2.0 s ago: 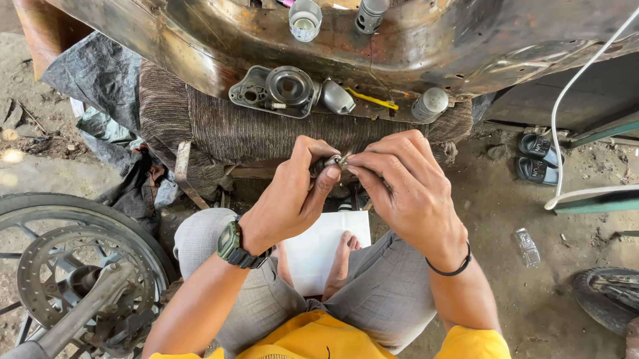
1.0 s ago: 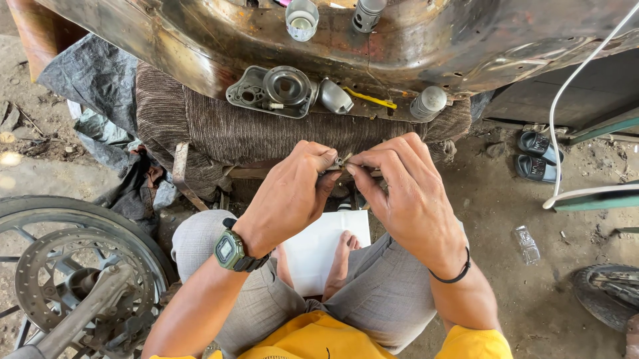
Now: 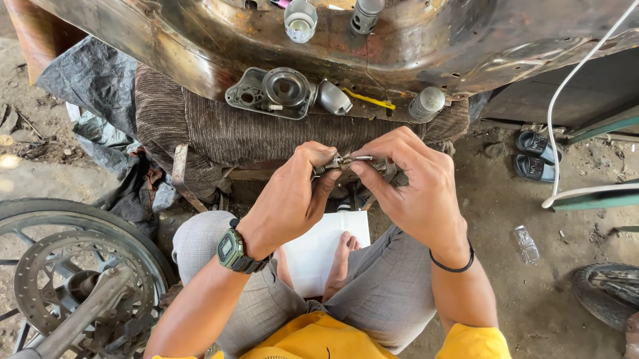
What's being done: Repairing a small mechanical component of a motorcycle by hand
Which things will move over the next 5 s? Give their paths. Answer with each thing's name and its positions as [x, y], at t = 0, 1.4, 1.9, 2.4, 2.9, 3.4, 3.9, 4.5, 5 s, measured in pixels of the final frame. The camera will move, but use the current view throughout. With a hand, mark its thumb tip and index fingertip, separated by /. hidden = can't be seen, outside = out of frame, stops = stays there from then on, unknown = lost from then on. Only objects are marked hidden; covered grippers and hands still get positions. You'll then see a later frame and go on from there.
thin metal pick tool: [361, 158] [356, 155] [353, 148] [353, 151] [357, 160] [362, 168] [360, 163] [356, 169] [357, 172]
left hand: [333, 176]/[329, 158] [336, 167]/[330, 156] [333, 162]/[324, 157] [334, 163]/[325, 156] [334, 170]/[326, 161] [330, 171]/[323, 160] [330, 173]/[322, 163] [322, 170]/[323, 166] [325, 171]/[331, 168]
right hand: [355, 160]/[360, 159] [348, 154]/[348, 158] [345, 152]/[346, 156] [342, 155]/[348, 153] [344, 157]/[346, 156] [344, 160]/[346, 159] [342, 158]/[346, 160] [338, 163]/[343, 161] [340, 164]/[344, 165]

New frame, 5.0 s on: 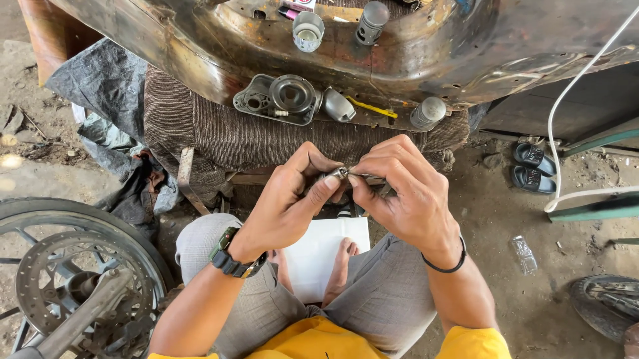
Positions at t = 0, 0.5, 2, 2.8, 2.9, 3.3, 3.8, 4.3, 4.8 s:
spark plug: [333, 176] [315, 165] [338, 168] [344, 169] [332, 173] [299, 175] [312, 182] [316, 182] [309, 182]
thin metal pick tool: [366, 177] [405, 159] [387, 157] [418, 165] [408, 173] [360, 177] [360, 187] [374, 183] [372, 182]
small scrap of sandpaper: [347, 170] [384, 157] [368, 161] [385, 154] [375, 157] [344, 169] [350, 178] [356, 179] [344, 177]
left hand: [335, 175]/[340, 173] [318, 166]/[321, 159] [362, 162]/[362, 157] [373, 160]/[368, 154] [361, 165]/[358, 159] [329, 170]/[327, 164] [341, 183]/[337, 175] [345, 181]/[344, 175] [334, 180]/[334, 170]
right hand: [350, 168]/[354, 169] [395, 157]/[393, 156] [382, 159]/[386, 157] [430, 167]/[421, 167] [420, 174]/[412, 172] [360, 178]/[362, 176] [361, 186]/[360, 178] [358, 180]/[361, 148] [350, 178]/[356, 175]

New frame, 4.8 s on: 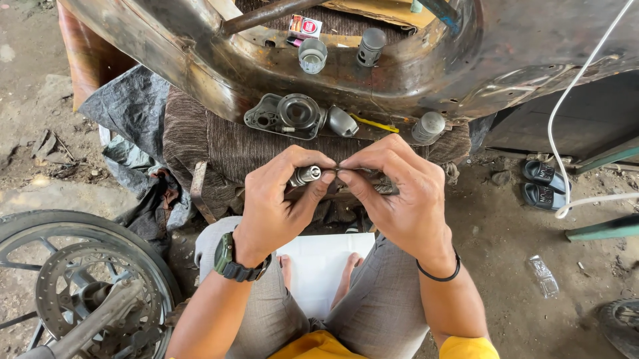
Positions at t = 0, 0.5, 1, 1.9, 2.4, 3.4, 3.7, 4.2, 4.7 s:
spark plug: [306, 176] [313, 178] [317, 180] [319, 184] [335, 189] [327, 184] [345, 182] [323, 188] [335, 193]
thin metal pick tool: [361, 173] [347, 176] [348, 175] [350, 177] [355, 189] [352, 179] [356, 182] [354, 182] [354, 191]
small scrap of sandpaper: [336, 170] [338, 175] [341, 174] [344, 177] [348, 184] [346, 175] [350, 178] [348, 178] hidden
left hand: [328, 173]/[328, 165] [327, 186]/[317, 164] [332, 187]/[326, 168] [332, 192]/[330, 173] [325, 190]/[330, 194] [335, 192]/[331, 174] [333, 191]/[333, 187] [335, 194]/[323, 186] [328, 187]/[321, 192]
right hand: [341, 169]/[347, 166] [352, 171]/[350, 167] [372, 164]/[352, 169] [372, 166]/[355, 173] [377, 169]/[358, 181] [375, 166]/[356, 174] [370, 168]/[360, 177] [378, 169]/[358, 175] [382, 171]/[357, 183]

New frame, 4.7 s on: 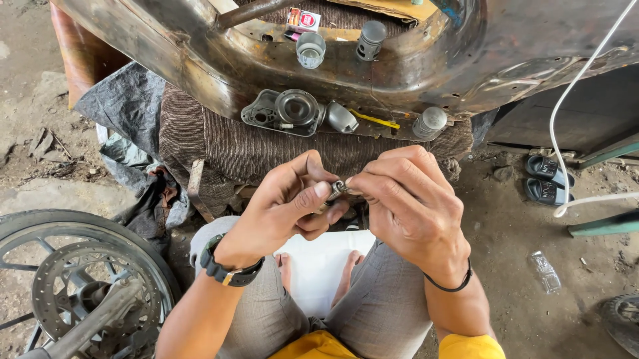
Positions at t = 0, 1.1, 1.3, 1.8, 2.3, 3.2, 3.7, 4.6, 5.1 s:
spark plug: [332, 192] [337, 178] [338, 179] [335, 169] [329, 169] [337, 181] [327, 197] [334, 180] [330, 197]
thin metal pick tool: [352, 190] hidden hidden [354, 173] [347, 171] [354, 183] [354, 183] [354, 184] hidden
left hand: [326, 186]/[319, 192] [330, 185]/[327, 181] [338, 186]/[341, 188] [336, 182]/[337, 170] [325, 177]/[334, 161] [328, 182]/[339, 184] [330, 172]/[326, 218] [338, 184]/[329, 166] [329, 179]/[336, 217]
right hand: [381, 170]/[355, 183] [375, 167]/[353, 172] [382, 169]/[354, 173] [369, 159]/[358, 170] [374, 156]/[350, 164] [381, 172]/[357, 173] [379, 180]/[355, 179] [376, 166]/[353, 178] [377, 183]/[352, 177]

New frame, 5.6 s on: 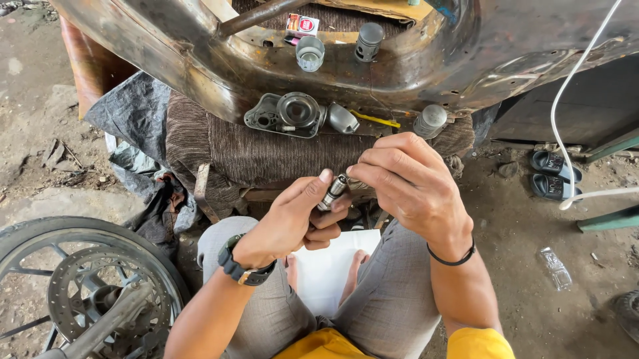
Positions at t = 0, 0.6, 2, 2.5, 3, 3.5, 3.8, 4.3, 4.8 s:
spark plug: [332, 192] [337, 180] [336, 176] [335, 176] [330, 169] [322, 167] [309, 176] [302, 180] [298, 176]
thin metal pick tool: hidden hidden [355, 179] [377, 178] [352, 171] [365, 170] [354, 163] [341, 168] [337, 167]
small scrap of sandpaper: hidden hidden [345, 171] [345, 169] [343, 163] [342, 165] [342, 163] [336, 168] [332, 166]
left hand: [328, 170]/[333, 214] [331, 179]/[334, 198] [340, 186]/[335, 178] [348, 188]/[332, 162] [341, 178]/[338, 158] [319, 169]/[343, 157] [332, 180]/[332, 152] [332, 168]/[336, 159] [326, 161]/[332, 156]
right hand: [372, 168]/[353, 167] [372, 166]/[353, 169] [365, 159]/[353, 173] [355, 169]/[358, 178] [352, 165]/[356, 170] [351, 164]/[354, 168] [351, 161]/[351, 167] [344, 168]/[342, 175] [343, 164]/[337, 170]

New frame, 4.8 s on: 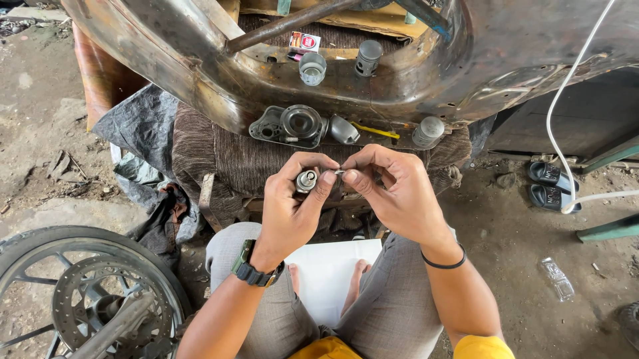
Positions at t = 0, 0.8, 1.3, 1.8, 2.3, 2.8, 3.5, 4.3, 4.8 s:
spark plug: [306, 181] [303, 177] [299, 171] [314, 168] [331, 176] [324, 175] [316, 178] stops
thin metal pick tool: [342, 173] [347, 168] [349, 164] [373, 163] [390, 176] [376, 173] [361, 161] [360, 154] [357, 157]
small scrap of sandpaper: [337, 172] [335, 167] [334, 163] [349, 161] [370, 171] [355, 171] hidden hidden [338, 165]
left hand: [332, 167]/[338, 163] [327, 164]/[330, 160] [325, 160]/[332, 159] [340, 161]/[345, 162] [353, 171]/[359, 169] [350, 174]/[355, 175] [337, 169]/[338, 167] [337, 170]/[337, 166] [332, 169]/[332, 169]
right hand: [347, 170]/[342, 176] [341, 166]/[341, 166] [351, 161]/[344, 167] [370, 163]/[367, 146] [368, 172]/[370, 160] [363, 168]/[364, 168] [351, 158]/[354, 166] [351, 156]/[360, 176] [350, 151]/[346, 171]

